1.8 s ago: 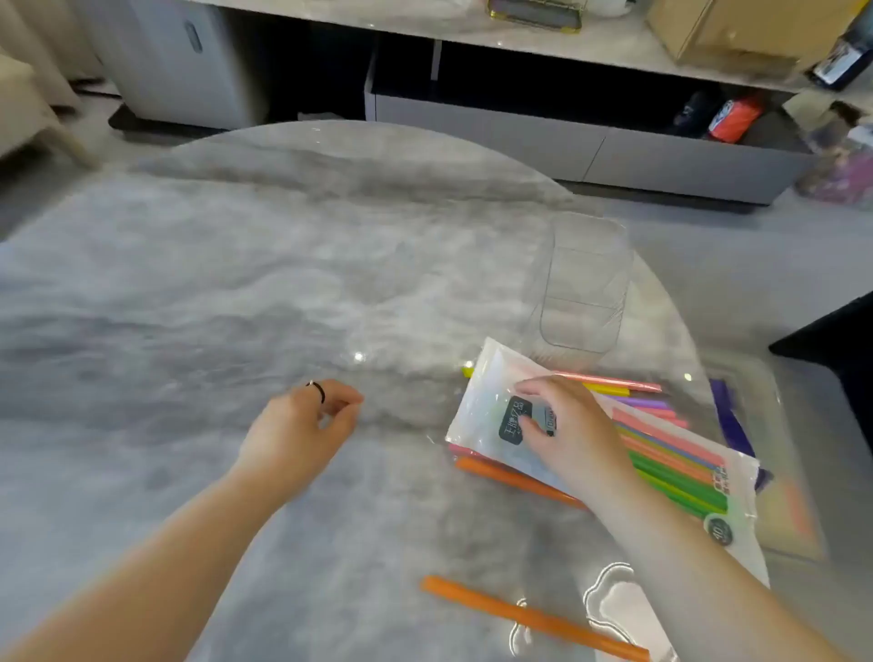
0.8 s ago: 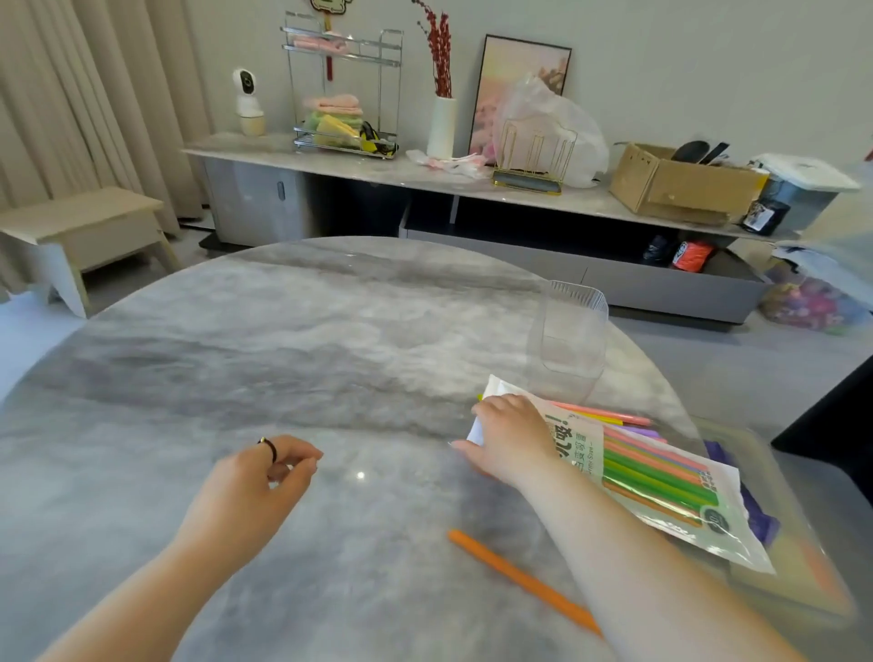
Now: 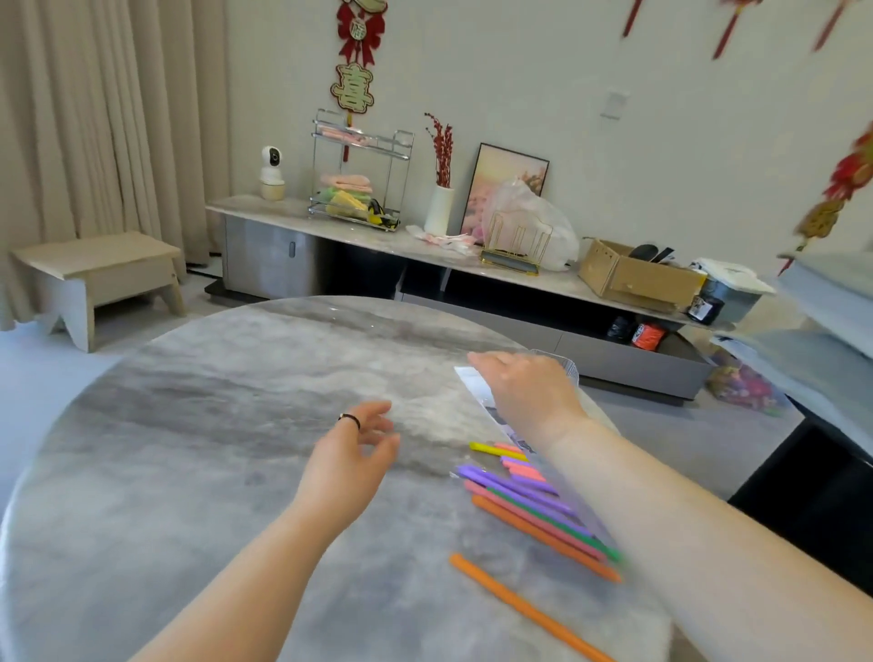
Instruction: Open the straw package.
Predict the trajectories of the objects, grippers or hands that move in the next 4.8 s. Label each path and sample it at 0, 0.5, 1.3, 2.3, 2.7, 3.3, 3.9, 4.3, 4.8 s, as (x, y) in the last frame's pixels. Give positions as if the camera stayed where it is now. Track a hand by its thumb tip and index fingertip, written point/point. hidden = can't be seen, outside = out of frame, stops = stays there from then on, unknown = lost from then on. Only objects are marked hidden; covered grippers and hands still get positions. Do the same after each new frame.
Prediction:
white plastic straw package: (525, 444) (475, 462) (386, 421) (409, 390) (427, 415) (384, 453) (379, 451) (379, 450) (379, 459)
pile of thick colorful straws: (532, 505) (532, 505) (532, 505) (548, 484) (545, 492) stops
left hand: (396, 428)/(395, 395) (483, 304)/(475, 290) (362, 325)/(355, 321) (412, 368)/(412, 349) (430, 418)/(432, 399) (447, 521)/(435, 478) (423, 520)/(413, 520) (415, 501)/(412, 500) (425, 530)/(418, 537)
right hand: (498, 372)/(469, 345) (575, 277)/(556, 248) outside (524, 513)/(488, 479) (477, 422)/(461, 456) (427, 493)/(431, 508) (417, 501)/(402, 514) (412, 506)/(403, 513) (409, 519)/(394, 511)

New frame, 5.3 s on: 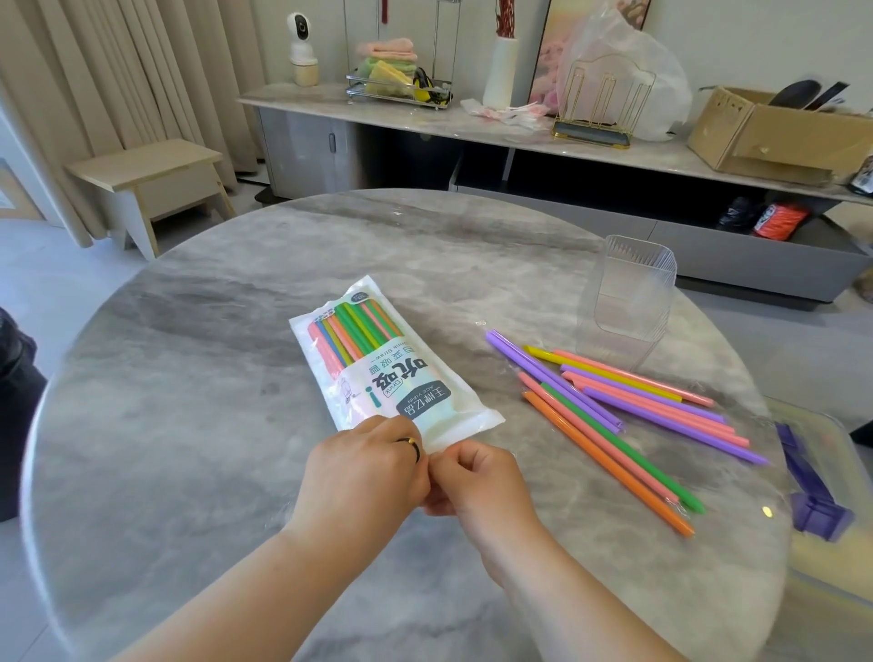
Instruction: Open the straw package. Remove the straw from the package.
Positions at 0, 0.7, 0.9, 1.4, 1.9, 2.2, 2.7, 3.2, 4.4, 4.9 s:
white plastic straw package: (386, 369) (381, 361) (393, 368) (403, 384) (348, 424) (309, 435) (402, 401) (357, 367) (290, 354) (307, 363)
left hand: (412, 452)/(398, 484) (397, 421)/(393, 452) (404, 431)/(401, 452) (386, 547)/(412, 385) (390, 512)/(407, 391) (377, 529)/(402, 445) (398, 438)/(370, 381) (377, 366)/(406, 374) (317, 353)/(341, 345) (377, 390)/(381, 377)
right hand: (429, 469)/(422, 482) (441, 443)/(445, 444) (471, 440)/(446, 409) (489, 423)/(454, 412) (470, 450)/(441, 464) (409, 501)/(436, 387) (454, 459)/(460, 449) (408, 450)/(403, 427) (402, 443)/(403, 438) (439, 440)/(433, 400)

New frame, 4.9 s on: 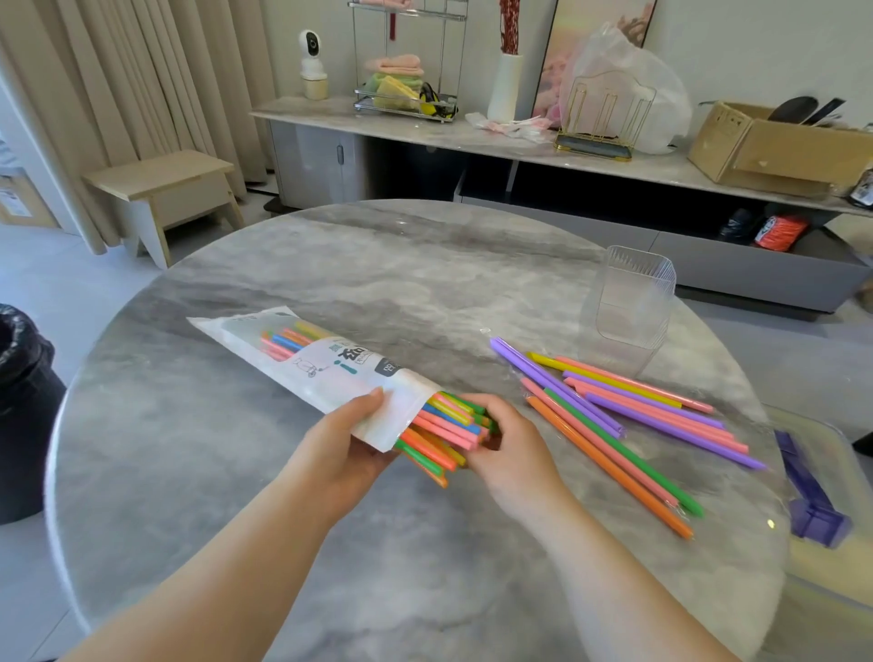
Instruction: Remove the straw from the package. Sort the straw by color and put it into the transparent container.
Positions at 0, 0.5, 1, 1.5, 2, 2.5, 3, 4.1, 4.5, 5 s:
white plastic straw package: (321, 366) (341, 360) (309, 356) (331, 359) (352, 368) (310, 369) (247, 374) (252, 385) stops
bunch of green, yellow and orange straws: (467, 410) (468, 451) (479, 425) (502, 462) (522, 506) (494, 422) (532, 415) (470, 447) (420, 391) (404, 381)
thin orange straw: hidden hidden hidden (562, 542) (562, 542) (562, 542) (562, 542) (562, 542) (562, 542) (545, 518)
left hand: (386, 393)/(390, 380) (403, 418)/(414, 393) (374, 397)/(374, 378) (390, 410)/(397, 383) (408, 426)/(412, 402) (375, 403)/(374, 385) (329, 396)/(331, 390) (467, 444)/(449, 409) (414, 407)/(384, 430) (408, 394)/(375, 422)
right hand: (446, 441)/(440, 402) (448, 446)/(460, 420) (480, 442)/(466, 420) (475, 458)/(457, 443) (465, 463)/(461, 419) (496, 433)/(489, 428) (558, 423)/(547, 413) (495, 433)/(472, 414) (543, 464)/(557, 444) (544, 516)/(537, 509)

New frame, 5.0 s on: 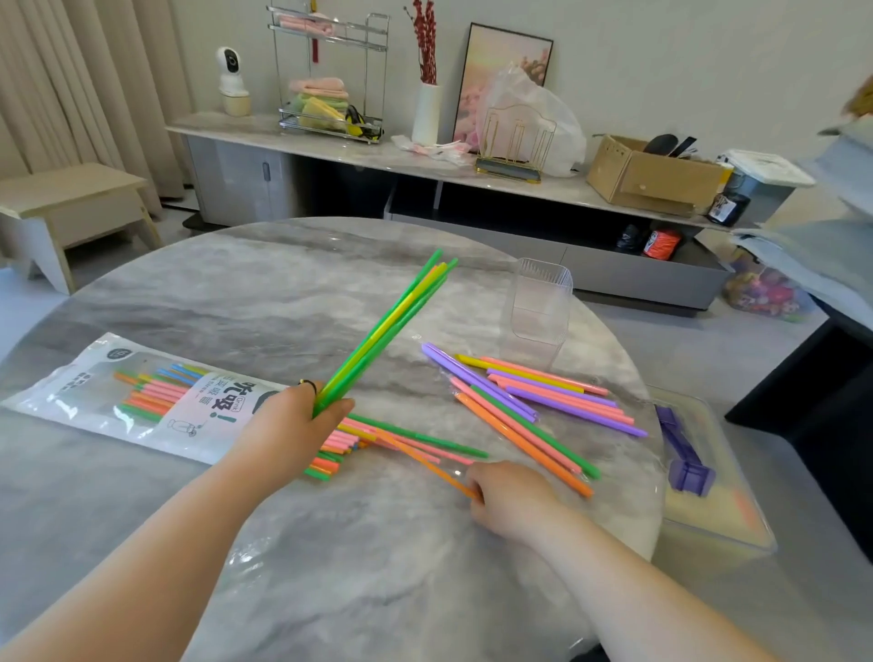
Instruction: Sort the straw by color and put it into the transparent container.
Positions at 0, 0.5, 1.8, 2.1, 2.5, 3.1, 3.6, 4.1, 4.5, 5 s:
transparent plastic container: (536, 311) (536, 311) (583, 400) (612, 540) (613, 510) (618, 502) stops
bunch of green, yellow and orange straws: (341, 382) (349, 339) (404, 359) (437, 385) (451, 390) (499, 252) (559, 217) (571, 332) (549, 354) (558, 383)
thin orange straw: (471, 491) (567, 335) (654, 444) (703, 592) (682, 563) (792, 545) (759, 360) (648, 404) (637, 357) (579, 376)
left hand: (346, 395)/(315, 421) (365, 348)/(344, 372) (427, 349)/(433, 371) (469, 368)/(478, 397) (479, 378)/(488, 406) (522, 250)/(546, 279) (584, 237)/(609, 255) (593, 360)/(606, 371) (597, 393)/(596, 394) (591, 383)/(596, 369)
right hand: (472, 493)/(467, 489) (572, 338)/(547, 323) (637, 426)/(641, 430) (663, 555)/(677, 569) (659, 547)/(662, 542) (729, 467)/(696, 479) (700, 320)/(708, 382) (631, 379)/(634, 396) (621, 347)/(601, 355) (579, 355)/(570, 350)

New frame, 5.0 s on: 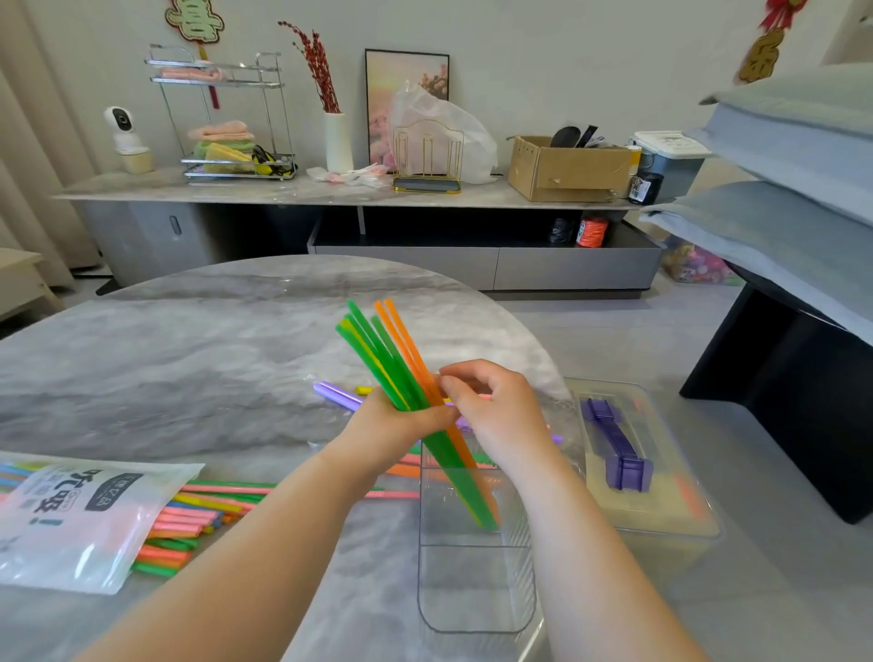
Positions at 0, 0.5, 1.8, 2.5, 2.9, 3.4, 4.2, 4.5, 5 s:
white plastic straw package: (71, 519) (71, 519) (9, 505) outside outside outside outside stops
bunch of green, yellow and orange straws: (423, 410) (421, 414) (404, 397) stops
thin orange straw: (436, 399) (440, 399) (421, 381) (421, 381) (421, 381) hidden hidden hidden hidden
bunch of thin pink straws: (239, 491) (239, 491) (214, 505) (149, 487) (193, 443) (202, 339) outside outside (62, 531)
bunch of thin green straws: (235, 491) (235, 491) (220, 495) (163, 475) (201, 433) (211, 327) outside outside (22, 560)
left hand: (456, 403)/(463, 385) (436, 380)/(441, 372) (186, 533)/(161, 454) (111, 538)/(93, 481) (78, 543)/(63, 486) (98, 529)/(77, 477) (103, 473)/(135, 487) (91, 448)/(79, 505) (185, 468)/(192, 516)
right hand: (439, 374)/(428, 370) (489, 438)/(485, 410) (255, 529)/(271, 467) (226, 471)/(221, 459) (257, 412)/(251, 408) (244, 302)/(251, 304) (180, 423)/(173, 417) (80, 390)/(55, 376) (245, 339)/(214, 383)

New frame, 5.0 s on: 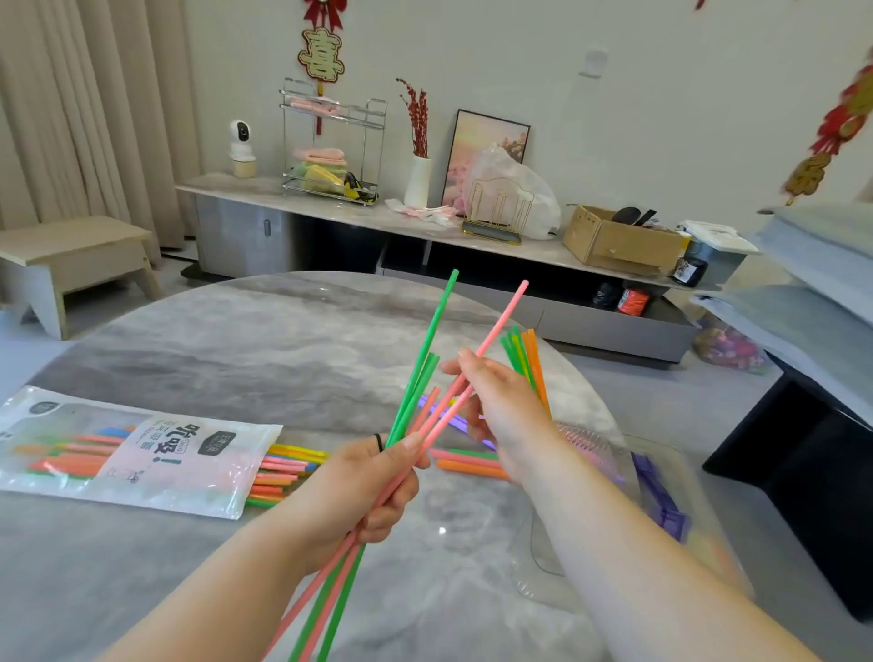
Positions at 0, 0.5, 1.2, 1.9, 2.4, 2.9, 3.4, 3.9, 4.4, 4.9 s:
bunch of thin pink straws: (416, 450) (487, 449) (739, 378) (676, 413) (618, 458) (627, 473) (633, 484) (650, 486) stops
bunch of thin green straws: (385, 464) (433, 476) (408, 477) (412, 471) (412, 467) (423, 469) (442, 462) (475, 481) (674, 312) (577, 393)
left hand: (422, 433)/(427, 467) (472, 435)/(480, 471) (433, 433)/(447, 455) (432, 431)/(448, 452) (431, 425)/(448, 447) (446, 436)/(460, 462) (463, 443)/(475, 474) (495, 480)/(492, 512) (444, 448)/(449, 455) (439, 458)/(446, 465)
right hand: (457, 351)/(439, 378) (464, 397)/(476, 430) (769, 321)/(743, 349) (674, 371)/(670, 402) (612, 417)/(602, 440) (633, 446)/(618, 475) (628, 491)/(619, 522) (459, 440)/(460, 456) (656, 276)/(639, 307) (556, 386)/(571, 392)

